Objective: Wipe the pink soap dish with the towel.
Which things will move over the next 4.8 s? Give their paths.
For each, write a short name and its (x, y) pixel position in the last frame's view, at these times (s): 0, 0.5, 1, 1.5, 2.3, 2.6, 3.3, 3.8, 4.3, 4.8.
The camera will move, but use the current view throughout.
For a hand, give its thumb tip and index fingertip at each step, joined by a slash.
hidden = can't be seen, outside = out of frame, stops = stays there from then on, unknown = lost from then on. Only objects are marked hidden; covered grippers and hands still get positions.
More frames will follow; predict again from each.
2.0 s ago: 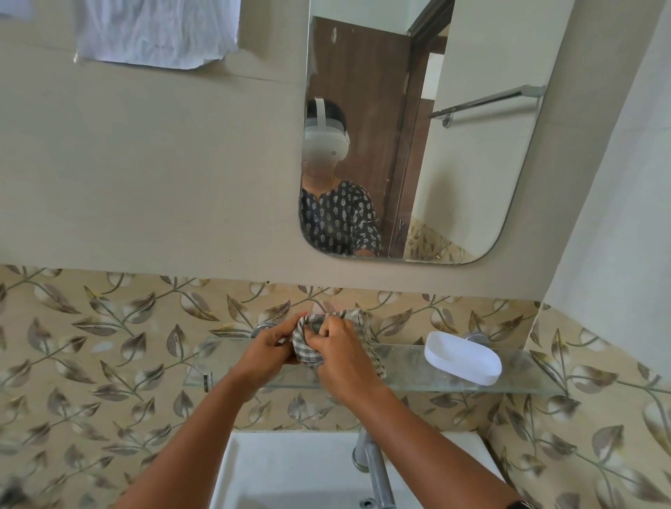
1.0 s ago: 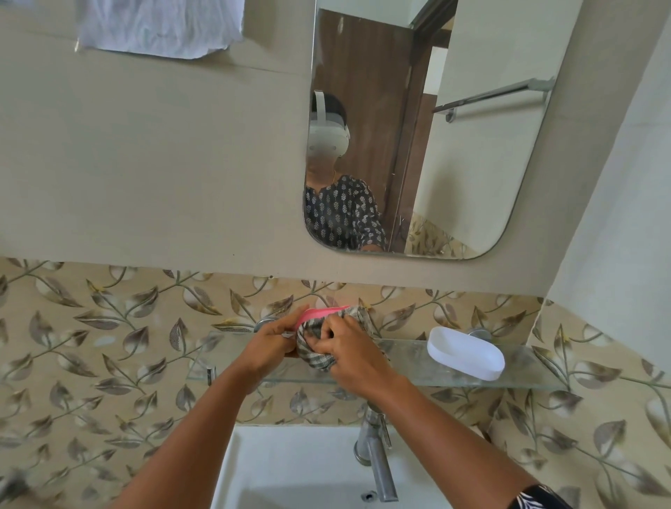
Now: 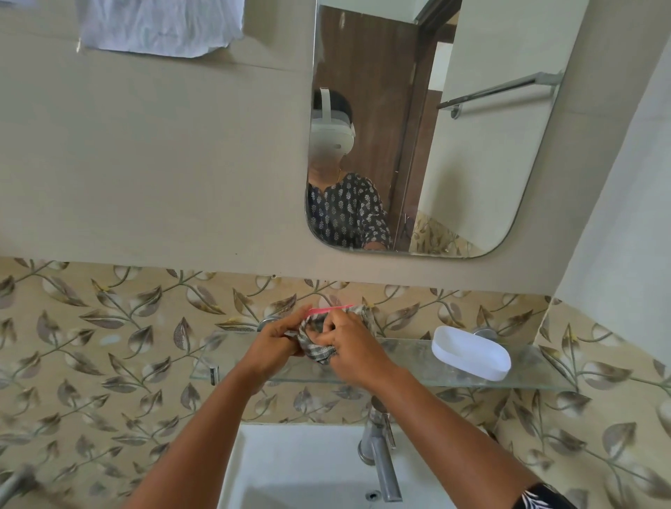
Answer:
pink soap dish: (326, 312) (328, 325) (334, 329) (332, 327) (332, 328) (334, 329) (336, 330) (358, 311) (310, 341) (322, 334)
grey checked towel: (318, 337) (334, 352) (347, 358) (334, 358) (332, 363) (354, 358) (419, 339) (337, 317) (340, 314) (345, 308)
left hand: (299, 347)/(317, 306) (300, 332)/(310, 306) stops
right hand: (335, 346)/(308, 330) (359, 355)/(321, 347) (374, 357)/(353, 345) (353, 358)/(322, 349) (350, 357)/(316, 341) (375, 355)/(342, 334) (432, 302)/(430, 309) (317, 339)/(317, 346) (334, 341)/(326, 327) (347, 327)/(342, 316)

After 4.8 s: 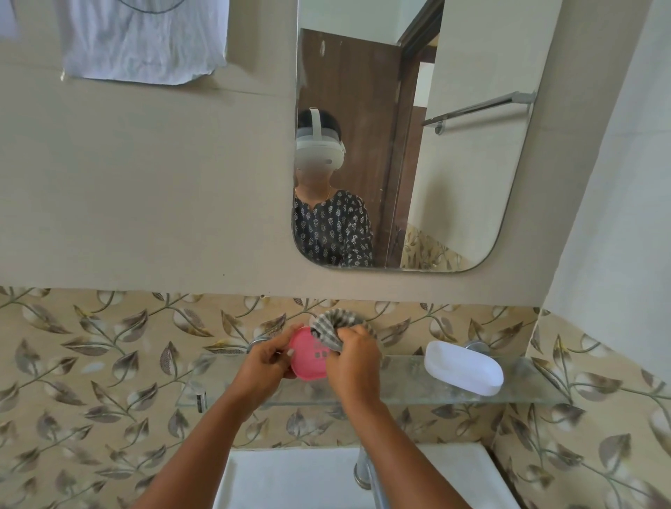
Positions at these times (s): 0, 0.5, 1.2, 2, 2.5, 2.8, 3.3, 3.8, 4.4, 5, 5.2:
pink soap dish: (312, 354) (300, 361) (298, 366) (318, 356) (320, 344) (316, 344) (314, 349) (326, 343) (351, 337) (326, 359) (329, 363)
grey checked towel: (335, 326) (327, 326) (329, 328) (337, 330) (342, 359) (339, 356) (340, 346) (370, 363) (329, 362) (359, 355) (361, 378)
left hand: (290, 352)/(303, 323) (295, 353)/(309, 327) (293, 353)/(311, 340) (296, 355)/(307, 324) (297, 356)/(306, 323) (296, 356)/(305, 324) (296, 353)/(306, 323) (295, 363)/(301, 327) (317, 380)/(324, 363) (307, 376)/(318, 358) (314, 393)/(320, 372)
right hand: (337, 346)/(333, 335) (315, 346)/(314, 330) (307, 347)/(306, 340) (363, 343)/(354, 342) (363, 370)/(354, 369) (349, 371)/(343, 370) (350, 367)/(342, 356) (368, 344)/(371, 338) (332, 372)/(326, 346) (367, 366)/(356, 340) (363, 368)/(354, 359)

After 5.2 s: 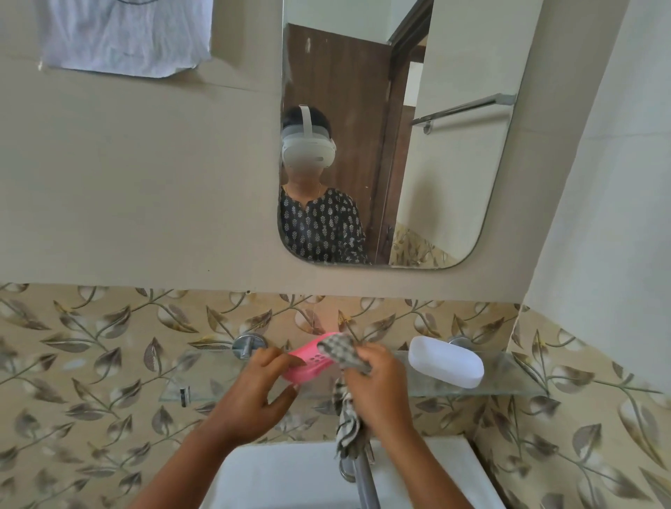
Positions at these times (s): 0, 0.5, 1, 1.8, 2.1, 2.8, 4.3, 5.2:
pink soap dish: (313, 358) (314, 368) (311, 372) (306, 377) (297, 383) (320, 373) (297, 373) (311, 373)
grey checked towel: (345, 373) (376, 351) (324, 347) (314, 356) (295, 360) (343, 352) (353, 403) (377, 415)
left hand: (298, 387)/(305, 367) (317, 398)/(285, 338) (312, 396)/(288, 346) (312, 396)/(286, 349) (313, 395)/(288, 359) (311, 399)/(289, 349) stops
right hand: (347, 363)/(338, 354) (370, 321)/(363, 325) (339, 355)/(329, 353) (341, 361)/(325, 367) (312, 372)/(292, 368) (359, 349)/(343, 353) (334, 373)/(299, 380) (347, 375)/(324, 377)

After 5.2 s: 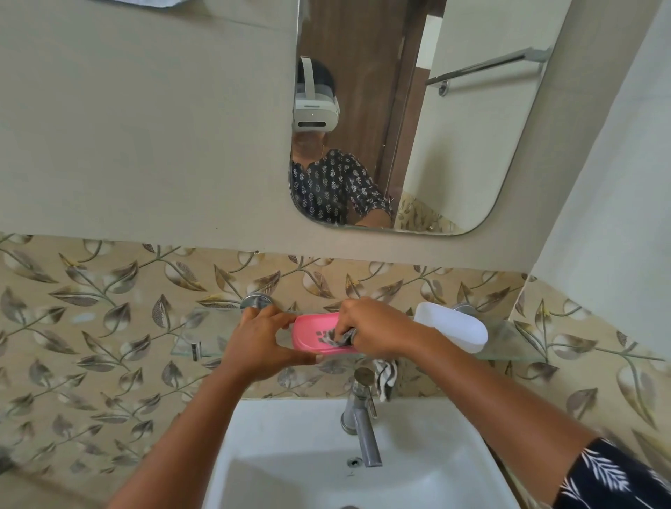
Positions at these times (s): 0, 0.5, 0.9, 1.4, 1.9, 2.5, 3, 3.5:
pink soap dish: (320, 333) (299, 335) (297, 330) (292, 331) (312, 330) (313, 329) (329, 326) (336, 323)
grey checked towel: (384, 374) (351, 381) (344, 385) (337, 392) (361, 379) (360, 381) (369, 385) (354, 397)
right hand: (356, 336)/(332, 337) (311, 346)/(302, 338) (318, 342)/(318, 313) (310, 338)/(307, 319) (340, 322)/(342, 316) (340, 323)/(351, 317) (348, 325)/(350, 321) (324, 346)/(331, 322)

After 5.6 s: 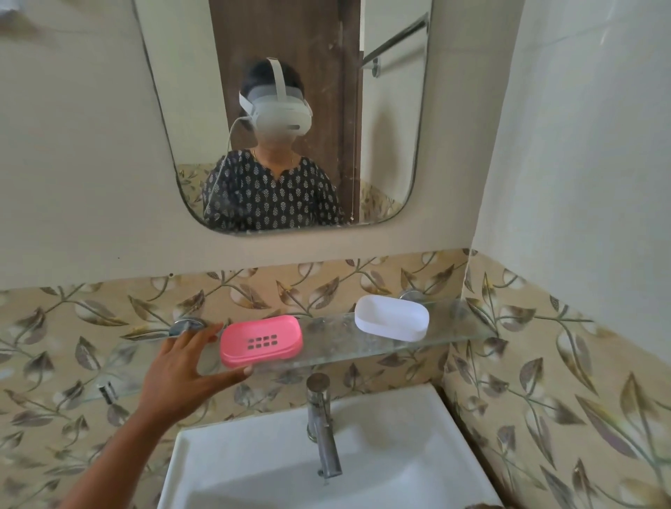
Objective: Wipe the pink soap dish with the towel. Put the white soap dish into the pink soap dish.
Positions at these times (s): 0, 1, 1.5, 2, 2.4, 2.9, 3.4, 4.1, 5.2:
white soap dish: (392, 317) (392, 317) (392, 317) (392, 317) (387, 317) (385, 309) (347, 281) (276, 281) (259, 326)
left hand: (251, 371)/(220, 322) (332, 297)/(314, 272) (285, 306)/(268, 286) (245, 309)/(234, 298) (361, 308)/(344, 285) (377, 332)/(369, 295) (308, 250)/(320, 280) (245, 274)/(249, 276) (232, 351)/(243, 310)
right hand: outside (401, 299)/(401, 291) (447, 368)/(444, 379) (434, 458)/(422, 466) (386, 322)/(408, 275) (388, 332)/(398, 300) (349, 318)/(358, 255) (291, 261)/(293, 268) (283, 346)/(273, 309)

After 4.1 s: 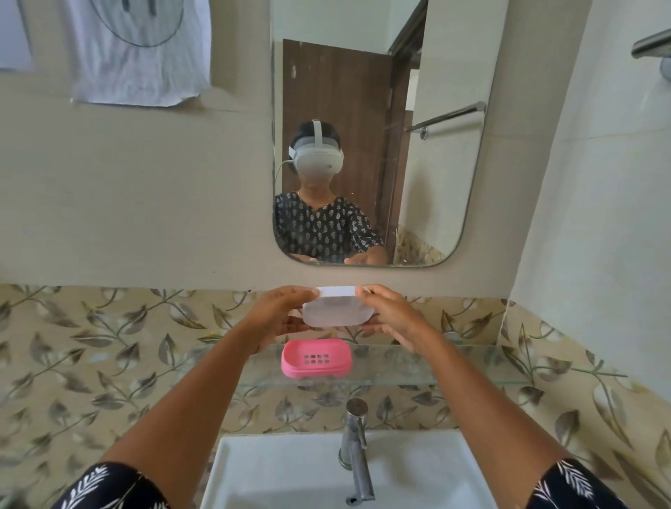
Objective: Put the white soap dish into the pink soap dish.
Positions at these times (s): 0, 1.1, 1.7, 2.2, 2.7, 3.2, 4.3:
pink soap dish: (316, 358) (316, 358) (316, 358) (314, 373) (313, 372) (312, 372) (322, 367)
white soap dish: (338, 306) (316, 344) (316, 350) (316, 352) (315, 352) (315, 351) (326, 347)
left hand: (318, 297)/(317, 300) (295, 362)/(304, 328) (295, 375)/(306, 336) (293, 382)/(299, 341) (295, 382)/(296, 345) (297, 378)/(299, 343) (310, 362)/(309, 337)
right hand: (354, 291)/(353, 297) (337, 364)/(330, 331) (336, 374)/(329, 336) (336, 376)/(323, 338) (333, 377)/(319, 341) (331, 376)/(322, 342) (337, 368)/(330, 335)

